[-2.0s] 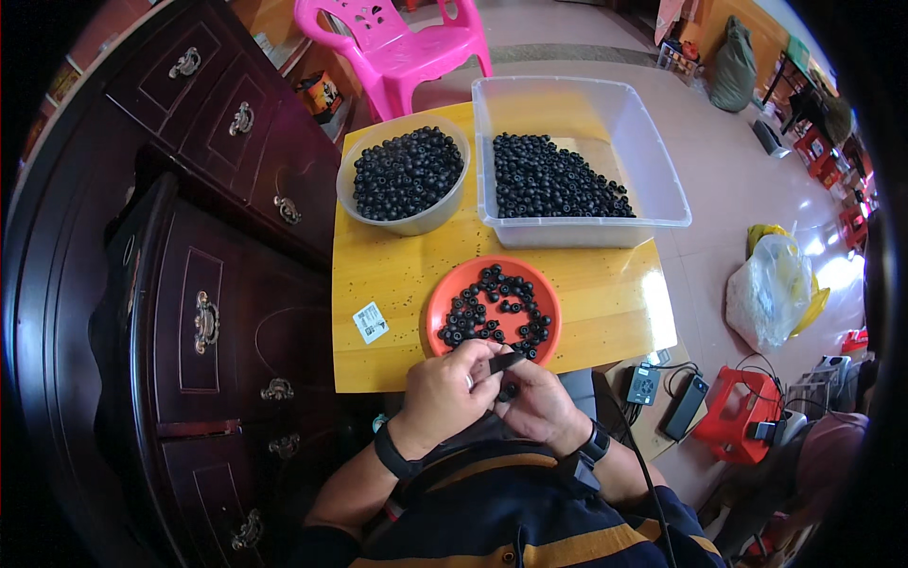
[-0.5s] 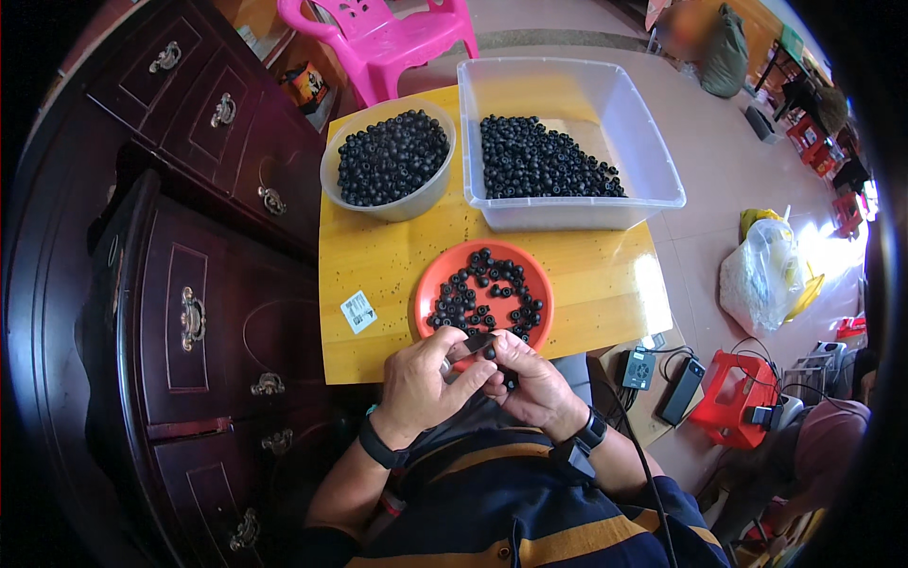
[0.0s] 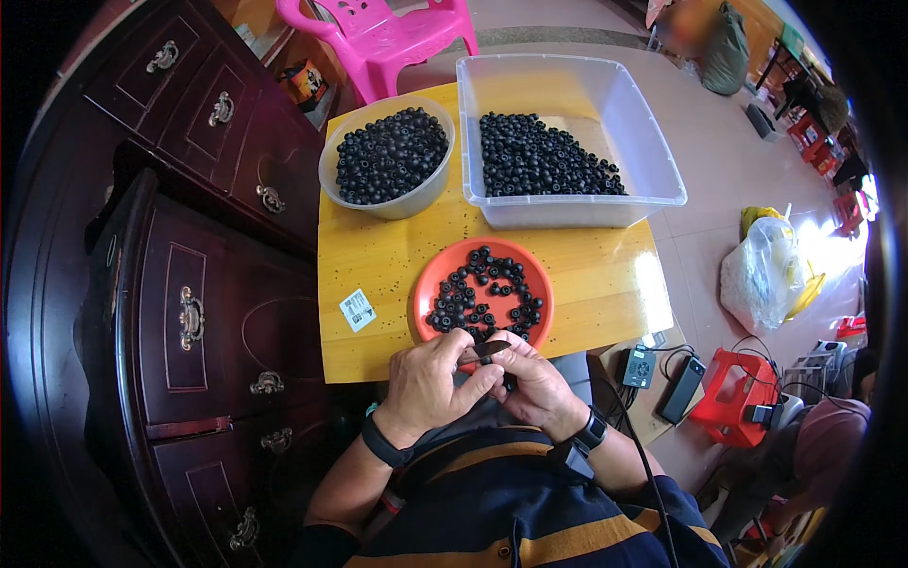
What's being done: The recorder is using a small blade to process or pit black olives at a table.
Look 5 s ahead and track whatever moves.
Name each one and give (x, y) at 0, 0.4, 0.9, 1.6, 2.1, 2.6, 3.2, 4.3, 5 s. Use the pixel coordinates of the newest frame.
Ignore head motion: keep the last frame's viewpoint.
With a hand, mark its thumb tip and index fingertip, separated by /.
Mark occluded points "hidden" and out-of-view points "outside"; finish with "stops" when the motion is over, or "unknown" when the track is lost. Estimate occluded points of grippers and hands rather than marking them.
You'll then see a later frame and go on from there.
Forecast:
small dark blade: (488, 348) (487, 354) (394, 194) (510, 384) (480, 366) (474, 358) (483, 340) (498, 339) (492, 331)
left hand: (501, 368)/(469, 357) (498, 368)/(473, 358) (423, 233)/(393, 191) (497, 387)/(502, 362) (481, 374)/(489, 342) (481, 360)/(467, 345) (498, 353)/(477, 353) (511, 358)/(480, 349) (487, 344)/(477, 333)
right hand: (495, 346)/(493, 346) (493, 347)/(491, 347) (518, 341)/(493, 345) (516, 333)/(478, 332) (495, 348)/(477, 349) (505, 332)/(500, 336) (507, 344)/(502, 347) (509, 339)/(510, 343) (510, 337)/(502, 341)

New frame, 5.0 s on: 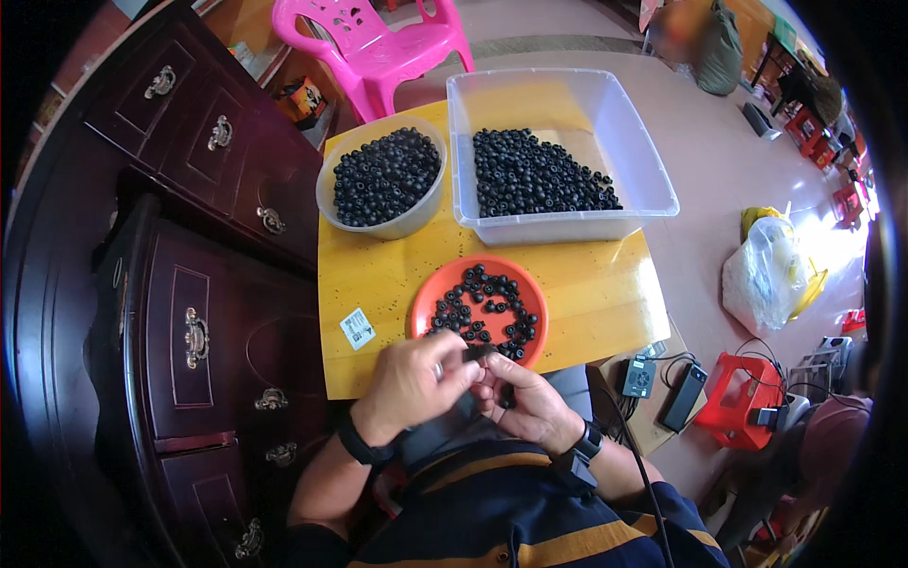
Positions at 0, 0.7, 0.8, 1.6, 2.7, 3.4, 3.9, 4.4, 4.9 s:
small dark blade: (475, 352) (517, 397) (519, 399) (542, 458) (566, 362) (551, 273) (562, 297) (530, 322) (508, 332)
handful of black olives: (506, 396) hidden hidden (549, 475) (590, 384) (593, 319) hidden hidden hidden
black olive: hidden hidden hidden hidden (573, 365) (576, 298) (559, 311) (537, 326) (512, 342)
left hand: (471, 365)/(461, 355) (511, 408)/(505, 382) (512, 410)/(507, 383) (547, 463)/(537, 459) (566, 355)/(565, 356) (561, 299)/(547, 300) (573, 320)/(548, 308) (538, 340)/(507, 341) (524, 352)/(488, 349)
right hand: (495, 357)/(487, 360) (514, 343)/(477, 348) (515, 345)/(479, 350) (559, 439)/(541, 436) (586, 348)/(576, 357) (590, 285)/(581, 290) (571, 295)/(563, 300) (543, 320)/(537, 322) (526, 330)/(520, 333)

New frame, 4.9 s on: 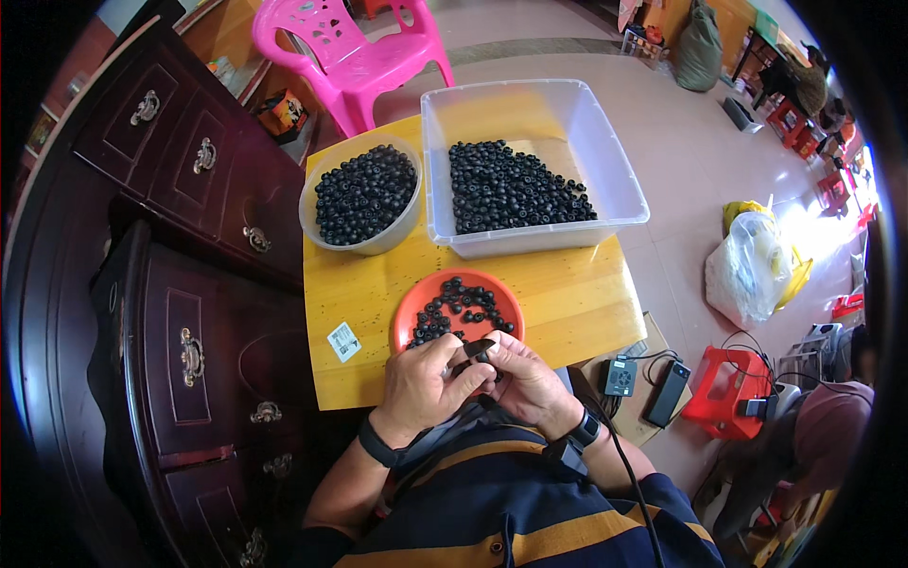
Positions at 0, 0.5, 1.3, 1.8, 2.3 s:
small dark blade: (475, 348) (487, 345) (489, 355) (479, 359) (444, 358)
left hand: (490, 366)/(458, 364) (501, 359)/(471, 356) (491, 369)/(485, 344) (481, 372)/(471, 357) (472, 372)/(467, 364)
right hand: (493, 345)/(488, 348) (498, 340)/(495, 342) (515, 317)/(481, 322) (487, 353)/(476, 351) (483, 352)/(477, 355)

